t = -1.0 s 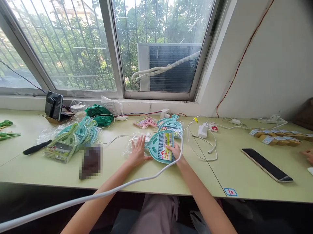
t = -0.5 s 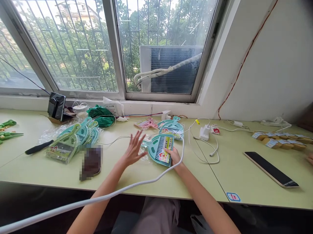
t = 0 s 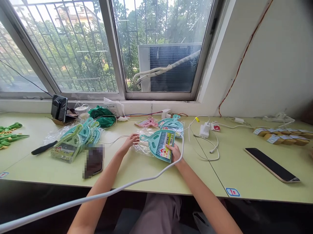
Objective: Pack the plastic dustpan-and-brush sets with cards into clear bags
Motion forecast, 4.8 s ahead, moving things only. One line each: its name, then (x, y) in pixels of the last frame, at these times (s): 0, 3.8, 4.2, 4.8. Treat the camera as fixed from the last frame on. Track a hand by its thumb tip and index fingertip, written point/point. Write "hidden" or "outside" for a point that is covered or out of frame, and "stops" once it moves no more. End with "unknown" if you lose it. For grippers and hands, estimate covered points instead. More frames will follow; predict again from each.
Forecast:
teal dustpan-and-brush set with card: (161, 144) (160, 141) (167, 137) (170, 138)
clear plastic bag: (142, 145) hidden (151, 137) (154, 139)
right hand: (165, 145)/(167, 142) (168, 141)/(169, 138) (173, 139)/(174, 137) (176, 139)/(177, 137)

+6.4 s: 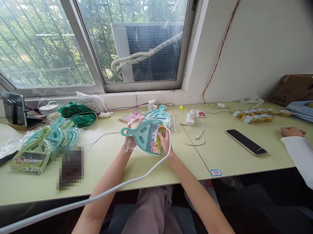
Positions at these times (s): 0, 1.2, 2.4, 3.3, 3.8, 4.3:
teal dustpan-and-brush set with card: (147, 136) (151, 135) (154, 133) (150, 133) stops
clear plastic bag: (133, 141) (138, 141) (139, 136) (145, 136) (147, 138) (149, 136)
right hand: (158, 133)/(160, 129) (162, 133)/(168, 126) (161, 131)/(163, 128) (158, 132)/(159, 128) (156, 133)/(157, 130) (158, 132)/(160, 129)

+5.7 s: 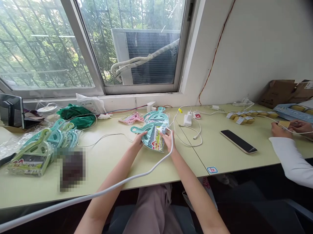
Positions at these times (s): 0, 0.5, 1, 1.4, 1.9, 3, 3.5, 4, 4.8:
teal dustpan-and-brush set with card: (153, 136) (154, 136) (149, 127) (149, 134) (143, 145) (141, 149) (149, 154) (150, 154) (134, 125)
clear plastic bag: (154, 137) (155, 136) (151, 126) (151, 134) (143, 143) (142, 148) (148, 152) (148, 152) (134, 127)
left hand: (148, 132)/(148, 132) (147, 132)/(147, 132) (140, 130)/(142, 129) (144, 137)/(146, 135) (132, 134)/(132, 129) (135, 133)/(134, 135) (136, 149)/(141, 145) (141, 145)/(144, 145) (136, 135)/(140, 135)
right hand: (161, 133)/(165, 129) (165, 131)/(165, 133) (162, 130)/(162, 129) (161, 133)/(161, 131) (154, 138)/(153, 135) (153, 141)/(152, 140) (156, 137)/(155, 133) (159, 131)/(157, 130) (138, 119)/(140, 113)

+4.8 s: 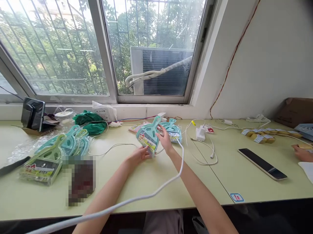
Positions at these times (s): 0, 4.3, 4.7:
teal dustpan-and-brush set with card: (149, 136) (112, 139) (112, 139)
clear plastic bag: (148, 138) (112, 141) (112, 141)
pink dustpan-and-brush set: (135, 129) (162, 145) (164, 147)
clear plastic bag: (134, 130) (162, 148) (163, 150)
right hand: (154, 131)/(156, 124) (167, 139)/(164, 137) (166, 142)/(165, 138)

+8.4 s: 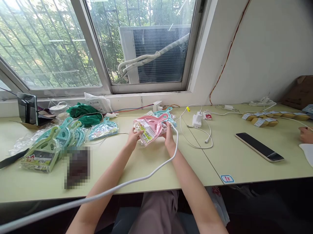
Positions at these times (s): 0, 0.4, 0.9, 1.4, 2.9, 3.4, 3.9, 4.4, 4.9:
pink dustpan-and-brush set: (150, 128) (147, 131) (141, 127) (135, 125) (137, 129) (138, 130) (139, 130) (139, 131) (138, 141)
clear plastic bag: (149, 131) (149, 134) (153, 129) hidden (185, 149) stops
colorful printed card: (143, 133) (138, 133) (133, 130) (127, 128) (140, 136) (149, 143) (151, 158) (150, 158) (142, 176)
left hand: (145, 130)/(139, 127) (141, 132)/(138, 126) (136, 130)/(132, 123) (129, 127)/(126, 121) (141, 134)/(135, 134) (126, 130)/(120, 127) (126, 129)/(126, 128) (128, 129)/(127, 127) (134, 135)/(135, 134)
right hand: (166, 122)/(163, 121) (165, 124)/(165, 124) (159, 127)/(159, 130) unknown

